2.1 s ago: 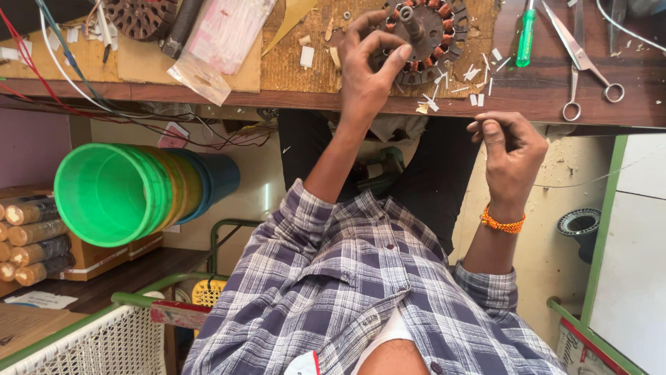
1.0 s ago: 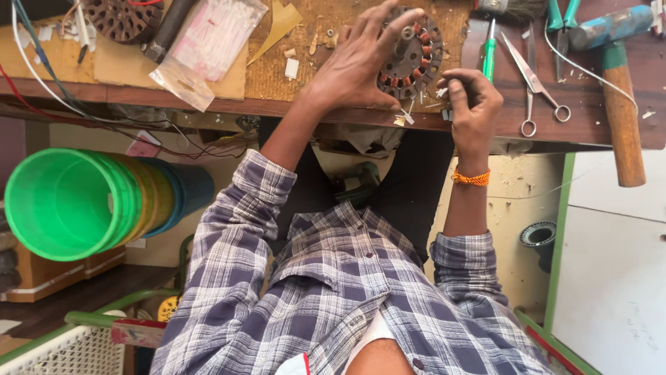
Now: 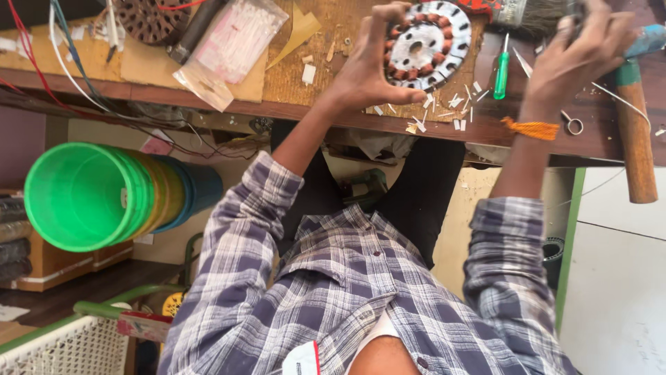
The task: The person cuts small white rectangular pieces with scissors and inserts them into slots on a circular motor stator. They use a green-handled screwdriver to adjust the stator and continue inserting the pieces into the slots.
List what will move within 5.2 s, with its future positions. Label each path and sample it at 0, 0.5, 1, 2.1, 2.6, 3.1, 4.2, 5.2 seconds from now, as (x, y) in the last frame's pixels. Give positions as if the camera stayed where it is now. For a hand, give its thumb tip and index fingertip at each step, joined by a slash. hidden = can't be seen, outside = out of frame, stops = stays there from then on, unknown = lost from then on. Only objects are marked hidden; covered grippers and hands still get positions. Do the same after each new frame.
round motor stator with copper coils: (427, 46) (420, 65) (415, 80) (405, 80) (407, 78) (412, 81) (421, 84) (408, 75)
dark metal shaft: (573, 15) (580, 50) (587, 83) hidden hidden hidden hidden hidden
green-handled screwdriver: (503, 68) (503, 68) (503, 68) (503, 68) (501, 78) (464, 89) (453, 115) (498, 65)

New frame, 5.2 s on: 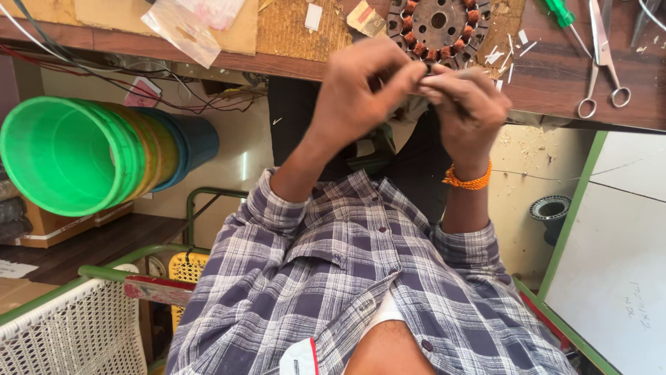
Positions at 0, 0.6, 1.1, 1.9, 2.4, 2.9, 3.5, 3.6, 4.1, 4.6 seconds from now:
steel scissors: (601, 54) (601, 54) (601, 54) (601, 54) (601, 54) (601, 54) (601, 54) (601, 54) (589, 95) (411, 160)
small white rectangular piece: hidden hidden hidden (379, 136) (422, 133) (414, 130) (372, 149) (371, 145) (366, 122) (389, 129)
left hand: (418, 71)/(406, 73) (277, 23)/(276, 31) (313, 11)/outside (369, 136)/(369, 130) (409, 140)/(406, 133) (411, 143)/(408, 125) (377, 152)/(370, 144) (373, 153)/(371, 139) (365, 127)/(364, 105) (383, 132)/(386, 115)
right hand: (424, 80)/(431, 71) (581, 120)/(569, 112) unknown

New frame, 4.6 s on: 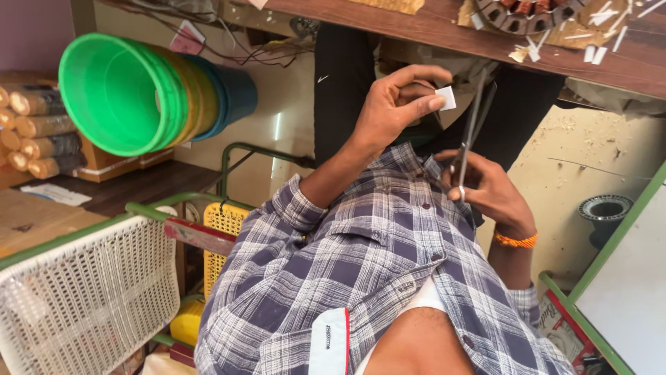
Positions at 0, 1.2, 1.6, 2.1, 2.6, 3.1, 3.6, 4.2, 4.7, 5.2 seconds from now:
steel scissors: (468, 135) (422, 126) (427, 130) (509, 104) (503, 108) (488, 116) (445, 104) (422, 129) stops
small white rectangular piece: (445, 99) (409, 92) (412, 94) (420, 102) (441, 134) (428, 120) (414, 106) (407, 98) stops
left hand: (438, 102)/(444, 82) (406, 83)/(409, 85) (411, 83)/(411, 86) (426, 109)/(421, 49) (437, 134)/(440, 98) (434, 141)/(438, 133) (410, 99)/(414, 94) (403, 89)/(405, 89) stops
right hand: (444, 198)/(439, 161) (424, 190)/(413, 161) (428, 191)/(420, 168) (441, 131)/(464, 90) (445, 139)/(455, 125) (435, 135)/(446, 116) (416, 159)/(415, 129) (425, 194)/(411, 164) stops

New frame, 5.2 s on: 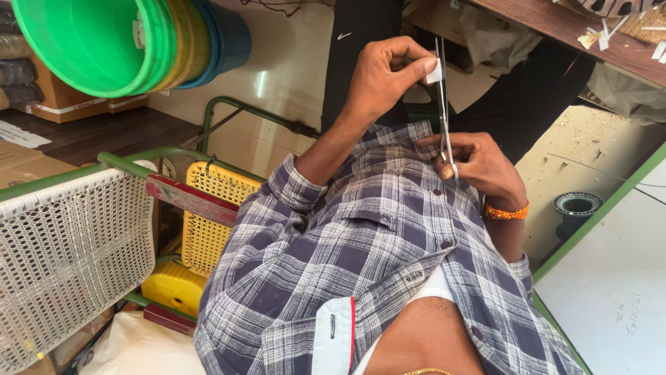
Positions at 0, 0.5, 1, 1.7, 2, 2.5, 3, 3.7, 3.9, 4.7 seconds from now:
steel scissors: (443, 110) (447, 116) (474, 92) (447, 108) (449, 107) outside outside outside stops
small white rectangular piece: (434, 71) (438, 73) (444, 43) (446, 63) (447, 64) (447, 59) (435, 85) (473, 87) (476, 90) (476, 74)
left hand: (432, 61)/(432, 62) (437, 62)/(436, 66) (437, 50)/(434, 44) (441, 56)/(444, 54) (442, 56)/(446, 56) (437, 57)/(440, 59) (428, 84)/(427, 82) (468, 89)/(466, 87) (470, 94)/(471, 89) (473, 79)/(468, 75)
right hand: (433, 174)/(425, 144) (438, 176)/(431, 153) (442, 156)/(436, 127) (429, 171)/(426, 144) (429, 172)/(429, 148) (598, 149)/(623, 121) outside (474, 96)/(477, 82) (478, 96)/(481, 89) (483, 79)/(480, 66)

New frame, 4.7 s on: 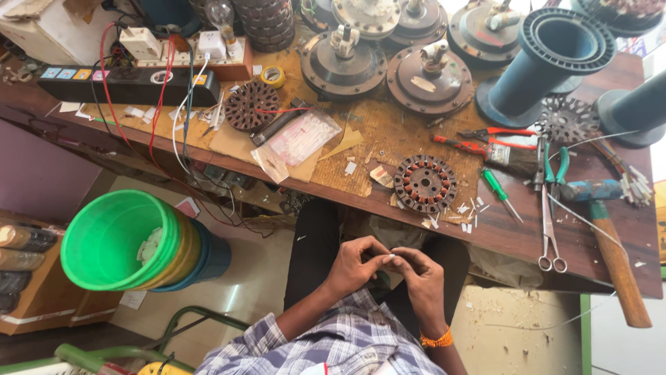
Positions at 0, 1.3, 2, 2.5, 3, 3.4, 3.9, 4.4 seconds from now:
small white rectangular piece: (391, 256) (388, 258) (396, 271) (402, 281) (463, 229) (442, 213) (446, 215) hidden
left hand: (389, 258)/(386, 257) (383, 260)/(383, 256) (385, 274)/(386, 262) (396, 279)/(393, 279) (426, 237)/(430, 206) (428, 225)/(431, 203) (435, 226)/(437, 205) (440, 223)/(443, 204)
right hand: (397, 260)/(394, 252) (388, 258)/(384, 258) (386, 274)/(390, 276) (406, 286)/(408, 280) (467, 227)/(470, 230) (447, 212)/(452, 215) (448, 216)/(456, 217) (456, 222)/(462, 220)

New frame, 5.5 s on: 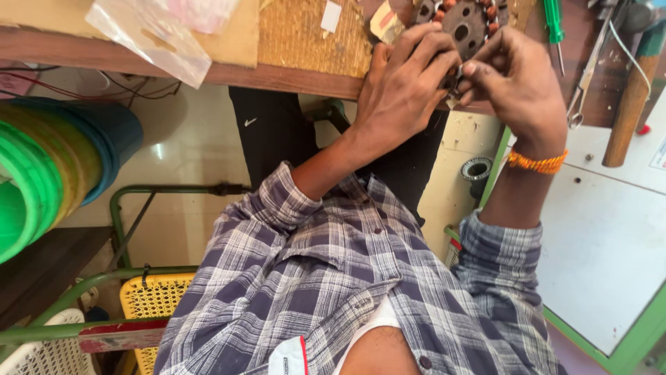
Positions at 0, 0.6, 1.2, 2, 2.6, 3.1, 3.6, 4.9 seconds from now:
round motor stator with copper coils: (461, 33) (456, 33) (438, 27) (455, 33) (455, 33) (455, 33) (446, 32) (447, 29)
left hand: (444, 93)/(454, 57) (422, 93)/(446, 56) (405, 81)/(421, 48) (399, 133)/(411, 118) (412, 73)/(400, 80) (410, 62)/(404, 47) (418, 89)/(441, 54) (438, 79)/(453, 50)
right hand: (468, 62)/(477, 61) (457, 90)/(463, 97) (459, 130)/(462, 136) (427, 128)/(437, 106) (438, 111)/(442, 107) (477, 116)/(467, 111) (478, 116)/(461, 125) (466, 94)/(454, 109)

